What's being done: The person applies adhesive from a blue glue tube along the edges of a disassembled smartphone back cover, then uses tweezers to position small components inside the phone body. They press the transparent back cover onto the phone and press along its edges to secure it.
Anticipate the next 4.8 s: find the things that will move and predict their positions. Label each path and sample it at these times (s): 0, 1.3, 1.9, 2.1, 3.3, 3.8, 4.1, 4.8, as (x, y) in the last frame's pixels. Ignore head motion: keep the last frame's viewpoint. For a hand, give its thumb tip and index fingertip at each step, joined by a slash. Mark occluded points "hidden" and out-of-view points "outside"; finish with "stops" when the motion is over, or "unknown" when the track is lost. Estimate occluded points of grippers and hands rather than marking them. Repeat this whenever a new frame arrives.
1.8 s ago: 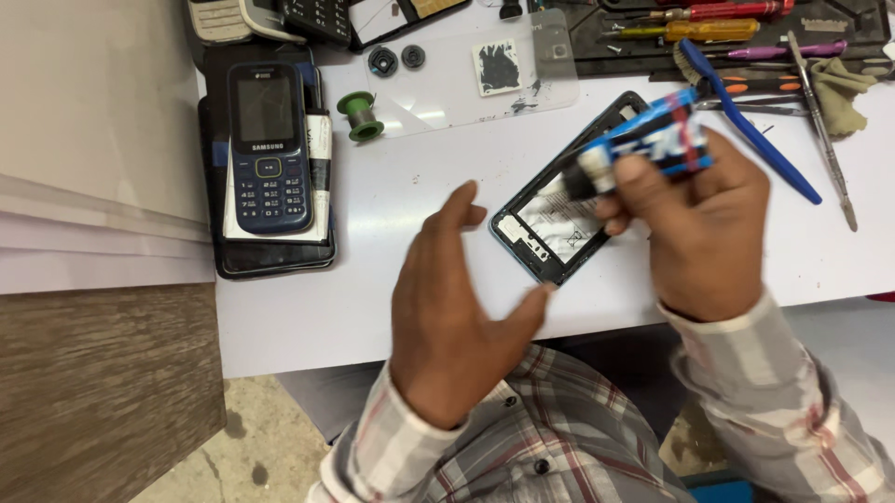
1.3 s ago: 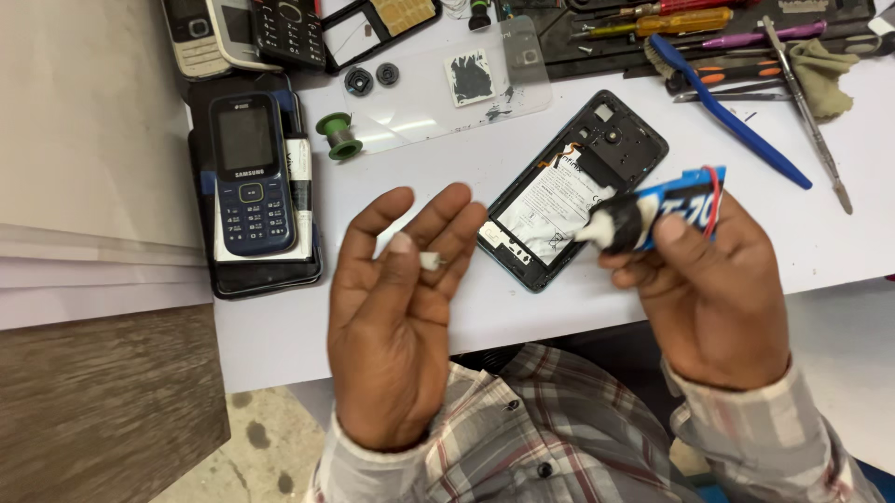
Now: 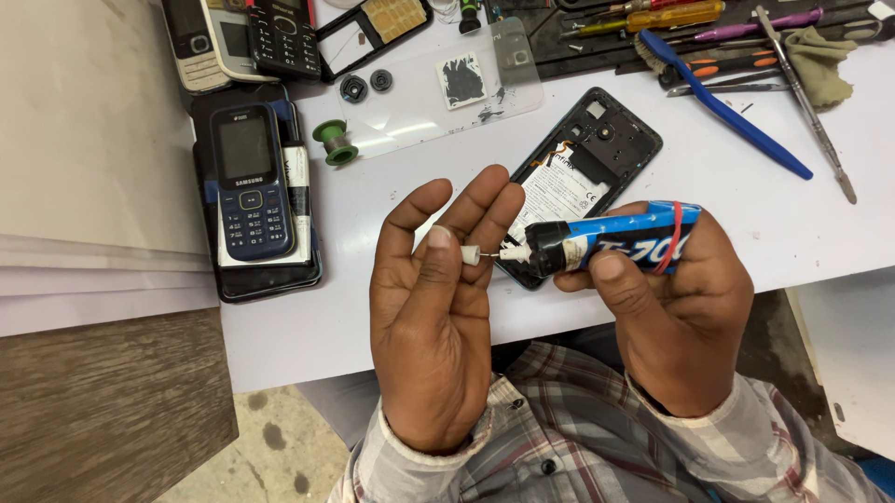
blue glue tube: (608, 240) (607, 241) (596, 229) (596, 231) (591, 244) (606, 243) (600, 250) (563, 258)
small white glue cap: (470, 256) (473, 256) (491, 260) (492, 262) (509, 263) (512, 257) (513, 262) (490, 273)
left hand: (438, 230)/(447, 188) (444, 239)/(443, 194) (466, 255)/(455, 203) (464, 254)/(453, 203) (487, 254)/(469, 204) (518, 280)/(506, 249) (507, 271)/(504, 254) (472, 257)/(483, 278)
right hand: (608, 256)/(616, 229) (613, 249)/(613, 225) (611, 239)/(581, 214) (610, 239)/(579, 217) (610, 249)/(584, 226) (623, 254)/(610, 239) (671, 244)/(601, 241) (628, 241)/(568, 251)

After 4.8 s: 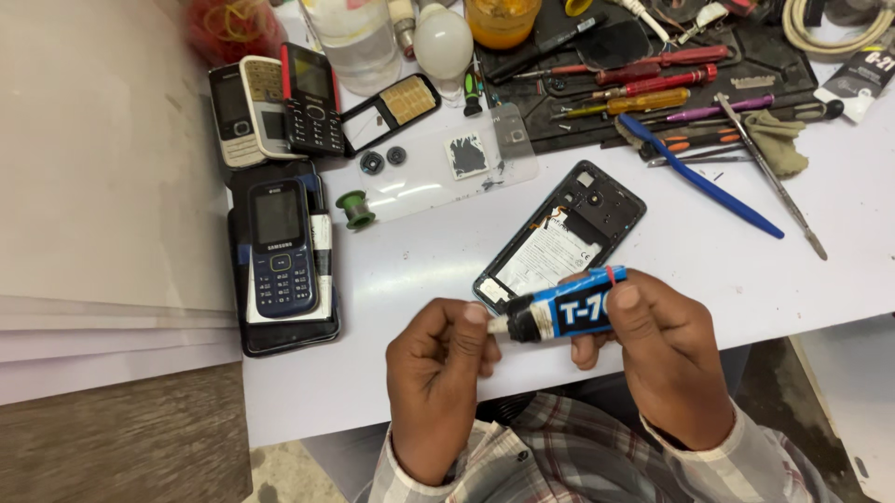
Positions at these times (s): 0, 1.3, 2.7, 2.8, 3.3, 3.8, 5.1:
blue glue tube: (565, 309) (559, 40) (561, 97) stops
small white glue cap: (496, 324) (504, 48) (511, 76) stops
opened smartphone body: (559, 245) (559, 245) (551, 247) (551, 248) (543, 251) (524, 246) (523, 244)
curved metal tweezers: (702, 158) hidden hidden (774, 123) (749, 232) (746, 261) (711, 253)
blue toothbrush: (696, 179) (696, 179) (686, 190) (670, 199) stops
left hand: (479, 308)/(489, 328) (547, 352)/(454, 253) (526, 348)/(448, 261) (527, 347)/(449, 259) (516, 358)/(436, 269) (507, 355)/(428, 270) (509, 353)/(433, 271)
right hand: (626, 292)/(569, 301) (583, 33)/(578, 52) (704, 157)/(702, 140) (739, 132)/(742, 116) (758, 235)/(760, 226) (719, 267)/(719, 264) (674, 237)/(693, 239)

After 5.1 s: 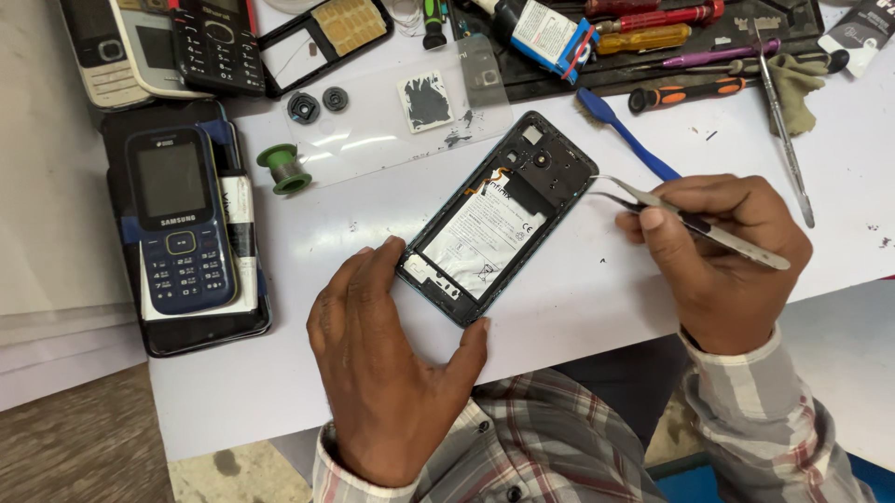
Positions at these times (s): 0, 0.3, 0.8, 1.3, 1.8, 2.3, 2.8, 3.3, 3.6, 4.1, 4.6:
curved metal tweezers: (691, 224) (675, 231) (668, 236) (652, 248) (654, 247) (643, 253) (636, 256) (628, 265) (621, 270) (612, 278) (605, 288)
right hand: (651, 204)/(670, 207) (636, 216)/(660, 217) (626, 219)/(654, 218) (613, 235)/(642, 221) (612, 234)/(641, 222) (602, 243)/(632, 227) (596, 245)/(623, 231) (587, 256)/(612, 241) (582, 261)/(605, 248) (575, 272)/(597, 255) (568, 282)/(589, 264)

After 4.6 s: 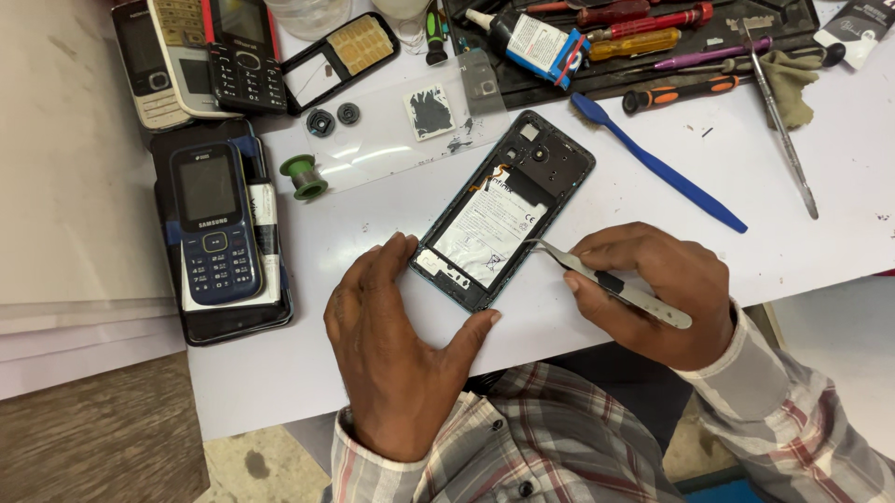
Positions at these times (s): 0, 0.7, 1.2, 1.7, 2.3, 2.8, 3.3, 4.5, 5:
opened smartphone body: (503, 212) (503, 212) (504, 212) (505, 212) (508, 210) (509, 209) (510, 209) (464, 243) (483, 231)
curved metal tweezers: (611, 284) (601, 298) (590, 313) (588, 319) (581, 329) (576, 334) (577, 337) (560, 226) (688, 271)
right hand: (575, 279)/(595, 261) (563, 292)/(587, 274) (549, 310)/(570, 290) (546, 312)/(567, 293) (541, 325)/(564, 304) (534, 333)/(555, 311) (536, 331)/(556, 312) (530, 227)/(533, 222) (643, 244)/(667, 235)

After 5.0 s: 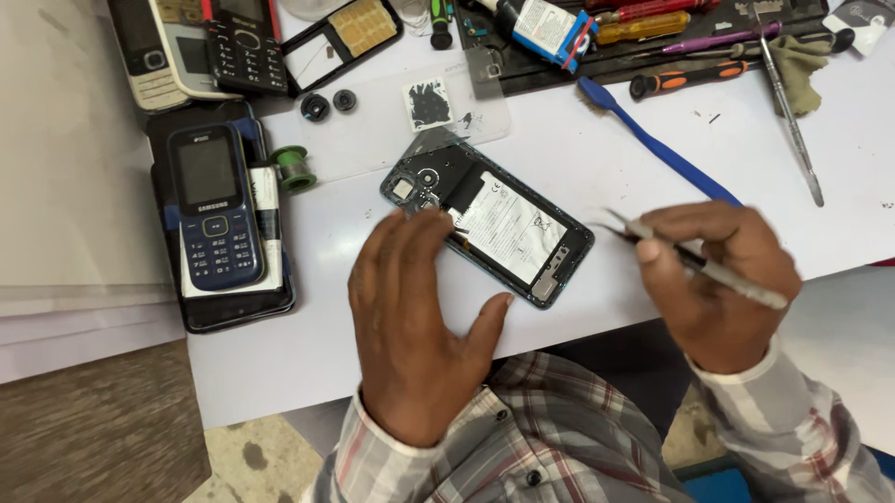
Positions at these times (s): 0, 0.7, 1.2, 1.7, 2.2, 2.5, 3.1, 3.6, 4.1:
opened smartphone body: (487, 219) (486, 208) (486, 209) (487, 208) (488, 208) (487, 208) (486, 208) (486, 208) (483, 195)
curved metal tweezers: (692, 260) (692, 250) (677, 260) (677, 268) (666, 294) (663, 300) (650, 318) (645, 320) (697, 247)
left hand: (501, 302)/(441, 222) (531, 286)/(509, 204) (531, 285)/(506, 211) (532, 284)/(506, 210) (534, 284)/(508, 209) (532, 284)/(507, 209) (533, 282)/(507, 209) (530, 279)/(506, 208) (532, 258)/(522, 150)
right hand: (647, 233)/(671, 224) (655, 240)/(669, 215) (639, 247)/(648, 228) (637, 256)/(647, 237) (623, 274)/(632, 263) (616, 280)/(625, 271) (606, 299)/(614, 290) (602, 302)/(612, 289) (662, 233)/(672, 229)

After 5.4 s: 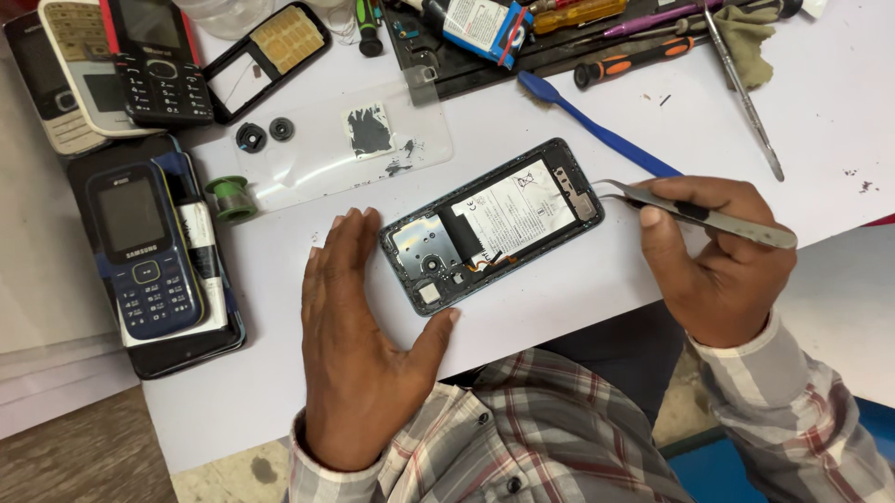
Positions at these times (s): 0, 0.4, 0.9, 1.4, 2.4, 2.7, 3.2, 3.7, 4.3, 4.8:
opened smartphone body: (492, 226) (490, 227) (491, 226) (492, 226) (494, 224) (495, 223) (497, 222) (500, 220) (487, 210) (477, 196)
curved metal tweezers: (695, 212) (681, 205) (696, 213) (695, 229) (641, 252) (631, 253) (600, 272) (589, 279) (607, 264) (596, 239)
right hand: (654, 212)/(670, 190) (641, 207)/(655, 188) (652, 211)/(666, 192) (647, 226)/(665, 210) (597, 256)/(608, 231) (589, 258)/(598, 232) (562, 277)/(568, 249) (545, 285)/(553, 257) (564, 265)/(577, 238) (556, 240)/(565, 216)

